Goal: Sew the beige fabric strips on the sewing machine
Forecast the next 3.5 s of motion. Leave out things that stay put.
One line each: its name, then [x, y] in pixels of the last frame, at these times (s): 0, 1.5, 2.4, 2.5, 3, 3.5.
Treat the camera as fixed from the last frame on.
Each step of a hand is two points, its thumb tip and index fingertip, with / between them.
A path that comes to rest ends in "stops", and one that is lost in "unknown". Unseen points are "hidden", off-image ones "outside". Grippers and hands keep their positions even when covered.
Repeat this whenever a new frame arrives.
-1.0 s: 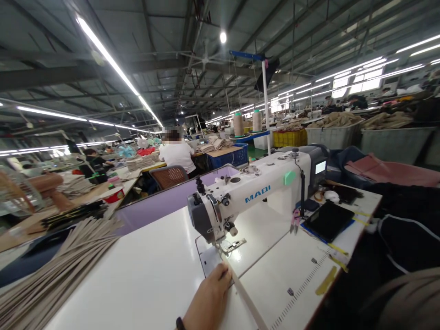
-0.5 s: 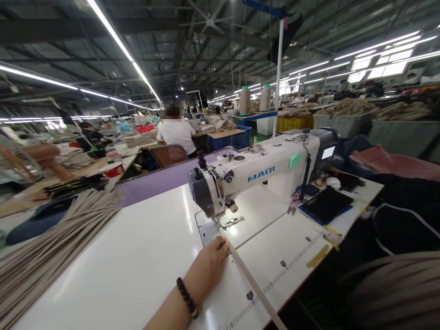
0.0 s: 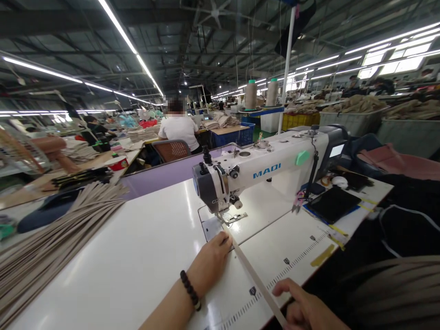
beige fabric strip: [253, 274] [225, 233] [220, 221] [220, 221] [189, 190] [187, 191]
left hand: [225, 248]/[237, 246] [222, 241]/[229, 240] [211, 214]/[218, 214] [211, 212]/[218, 211] [207, 209]/[211, 210] [206, 210]/[210, 212]
right hand: [282, 329]/[270, 299] [232, 240]/[229, 239] [230, 230]/[227, 231] stops

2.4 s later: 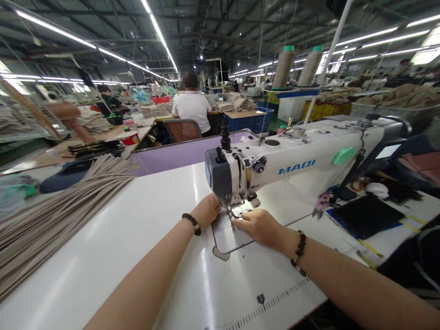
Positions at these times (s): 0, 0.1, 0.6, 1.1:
beige fabric strip: [229, 214] [229, 213] [198, 176] [196, 176]
left hand: [219, 204]/[227, 204] [219, 201]/[227, 202] [215, 197]/[219, 199] [214, 198]/[218, 201]

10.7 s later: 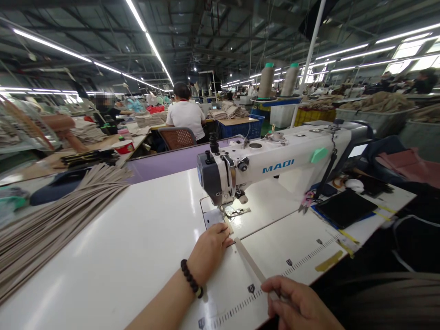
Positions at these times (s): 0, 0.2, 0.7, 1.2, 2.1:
beige fabric strip: [250, 262] [246, 255] [238, 246] [235, 240] [237, 240]
left hand: [231, 237]/[236, 237] [228, 235]/[233, 232] [226, 234]/[231, 228] [224, 234]/[229, 225] [209, 204]/[216, 203]
right hand: [266, 301]/[260, 293] [254, 276]/[250, 271] [243, 262]/[238, 256] [236, 244]/[232, 238] [303, 196]/[292, 199]

